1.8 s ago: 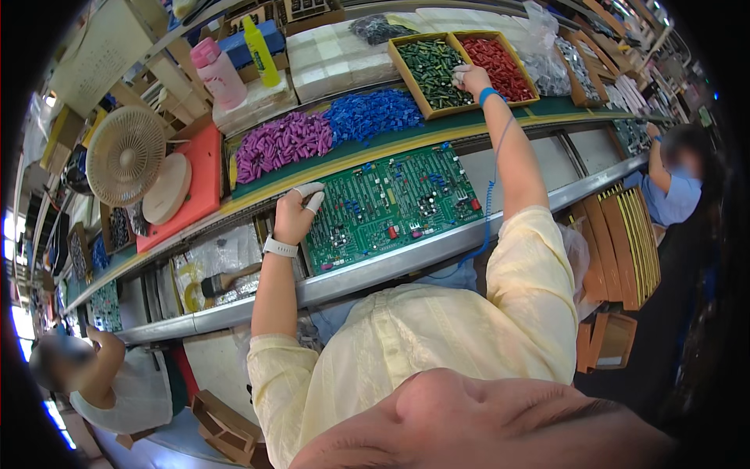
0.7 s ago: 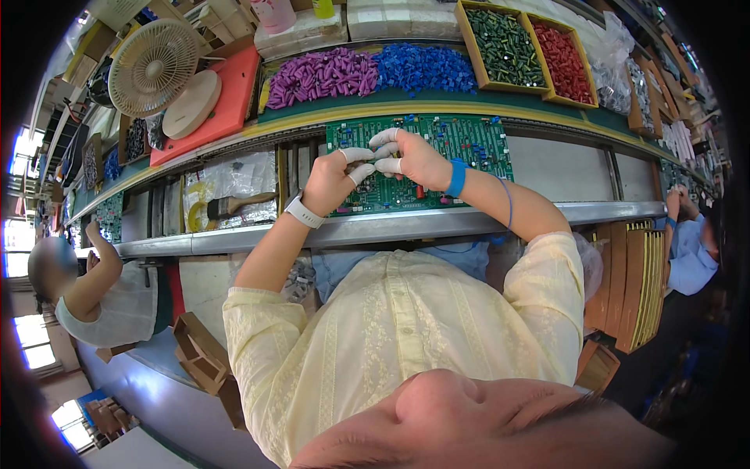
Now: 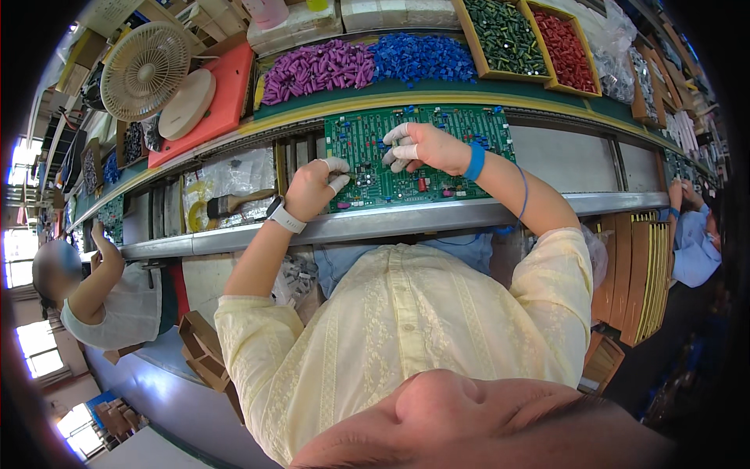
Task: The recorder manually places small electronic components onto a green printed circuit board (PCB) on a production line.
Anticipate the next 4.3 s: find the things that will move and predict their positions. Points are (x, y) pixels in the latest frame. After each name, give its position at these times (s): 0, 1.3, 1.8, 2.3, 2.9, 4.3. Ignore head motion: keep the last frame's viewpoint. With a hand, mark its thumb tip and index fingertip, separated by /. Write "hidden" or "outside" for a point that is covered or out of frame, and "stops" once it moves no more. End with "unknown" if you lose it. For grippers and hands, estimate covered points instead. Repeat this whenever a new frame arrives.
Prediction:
left hand: (344, 179)/(344, 168) (367, 175)/(371, 168) (364, 175)/(365, 167) (358, 175)/(358, 167) (358, 175)/(359, 169) (362, 176)/(367, 168)
right hand: (393, 153)/(386, 145) (389, 160)/(382, 158) (390, 161)/(384, 160) (469, 172)/(468, 155) (582, 273)/(585, 269) (582, 268)/(582, 266)

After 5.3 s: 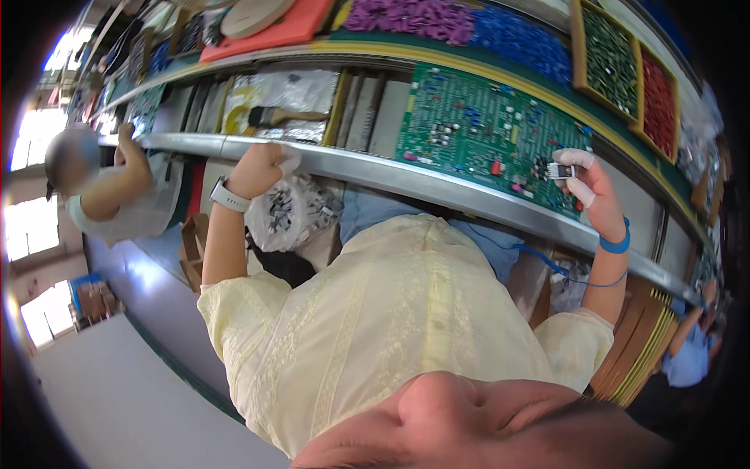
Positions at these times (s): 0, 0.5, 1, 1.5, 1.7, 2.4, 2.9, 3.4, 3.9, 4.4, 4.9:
green printed circuit board: (495, 136) (495, 136) (495, 136) (495, 136) (495, 136) (495, 136) (495, 136) (495, 136) (495, 136) (613, 187) (666, 225)
black and silver component: (560, 171) (485, 145) (484, 145) (480, 148) (480, 147) (482, 147) (485, 147) (485, 147) (485, 147) (485, 147) hidden
black and silver component: hidden hidden hidden (339, 158) (373, 143) (405, 139) (407, 146) (405, 149) hidden hidden hidden
left hand: (287, 162)/(286, 159) (279, 217)/(279, 217) (273, 212)/(269, 205) (336, 156)/(338, 146) (370, 143)/(371, 130) (402, 146)/(409, 135) (401, 150)/(407, 140) (399, 153)/(405, 144) (383, 112)/(394, 97) (419, 102)/(427, 91) (429, 107)/(436, 97)
right hand: (568, 183)/(559, 165) (492, 155)/(482, 133) (486, 155)/(480, 129) (481, 158)/(472, 135) (482, 158)/(473, 136) (456, 180)/(452, 156) (413, 209)/(400, 195) (380, 202)/(372, 179) (379, 194)/(386, 167) (528, 207)/(541, 197) (626, 226)/(632, 228)

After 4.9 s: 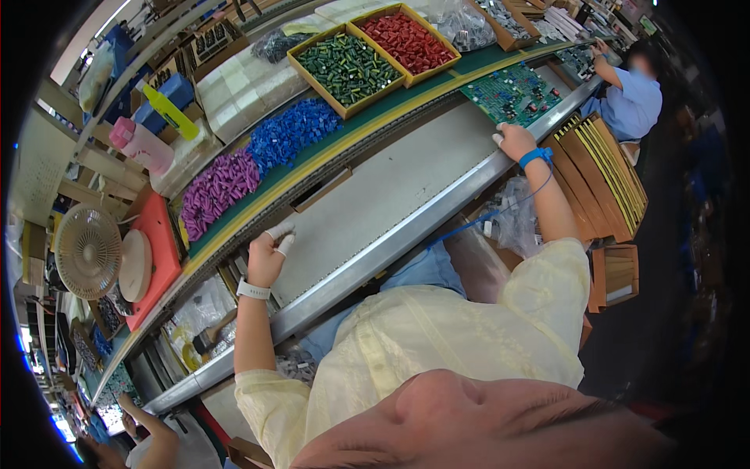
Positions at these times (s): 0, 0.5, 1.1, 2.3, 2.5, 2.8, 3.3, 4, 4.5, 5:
right hand: (495, 136)/(500, 130) (443, 108)/(445, 100) (322, 143)/(311, 128) (323, 143)/(315, 135) stops

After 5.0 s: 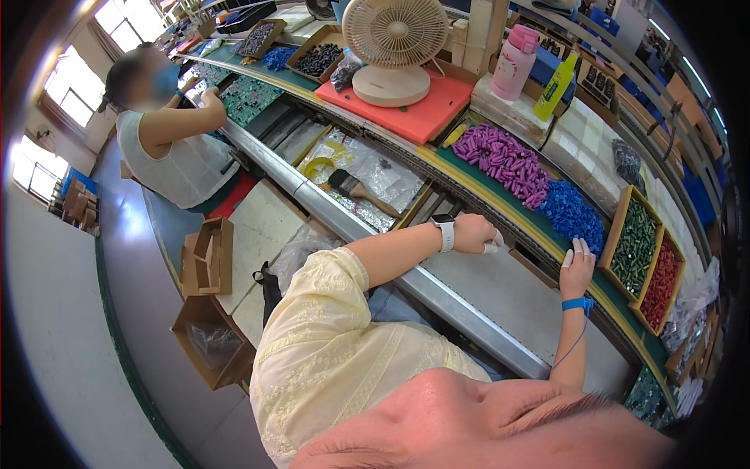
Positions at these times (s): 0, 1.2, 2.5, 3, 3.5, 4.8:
green printed circuit board: (248, 100) (248, 100) (309, 138) (338, 155) (353, 166) (413, 206)
left hand: (493, 251)/(497, 244) (382, 225)/(400, 228) (284, 134)/(279, 133) (307, 149)/(304, 148) (316, 157)/(312, 156) (332, 162)/(329, 155)

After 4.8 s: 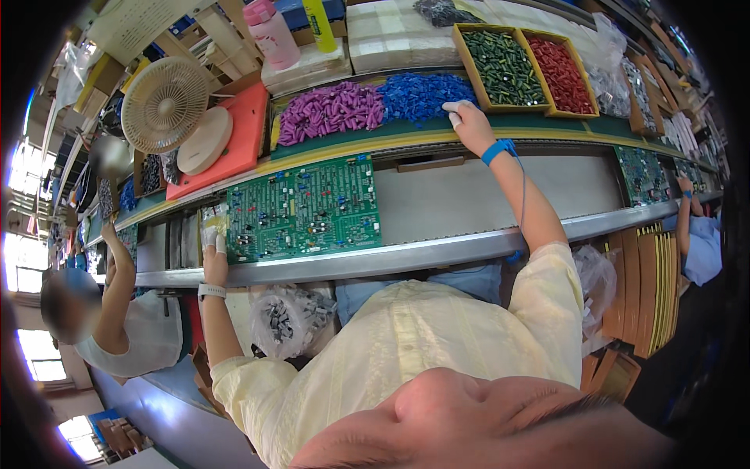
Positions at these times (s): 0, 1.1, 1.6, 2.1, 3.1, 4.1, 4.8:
green printed circuit board: (304, 209) (344, 206) stops
small blue component: hidden (446, 113) (398, 178) (391, 184) (395, 189) (395, 189) hidden
small blue component: hidden hidden (375, 163) (375, 176) (380, 184) (380, 184) hidden
small blue component: hidden hidden hidden hidden hidden (435, 114) (390, 149)
left hand: (219, 238)/(216, 233) (420, 126)/(413, 121) (372, 169)/(375, 157) (375, 181)/(373, 173) (383, 189)/(381, 184) (384, 189)/(383, 185) (311, 137)/(310, 129)
right hand: (451, 115)/(445, 108) (446, 116)/(443, 111) (405, 183)/(397, 178) (398, 186)/(390, 181) (429, 121)/(427, 113) (439, 116)/(434, 111) (401, 151)/(391, 148)

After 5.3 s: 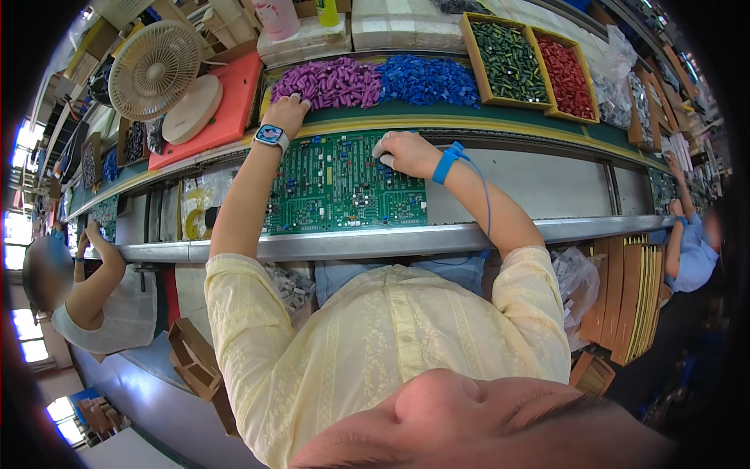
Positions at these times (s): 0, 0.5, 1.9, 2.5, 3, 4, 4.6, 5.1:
purple capacitor: hidden (301, 101) (344, 217) (346, 220) stops
red capacitor: hidden hidden hidden (529, 84) (426, 207) stops
left hand: (300, 110)/(302, 106) (297, 110)/(296, 104) (339, 223)/(342, 218) (339, 225)/(342, 222) (343, 226)/(350, 216) (394, 180)/(397, 168) (382, 183)/(386, 170) (389, 185)/(393, 171)
right hand: (385, 160)/(378, 155) (390, 152)/(380, 143) (564, 99)/(562, 97) (528, 90)/(526, 80) (433, 212)/(426, 202) (488, 101)/(491, 91) (502, 77)/(505, 72) (503, 77)/(508, 76)

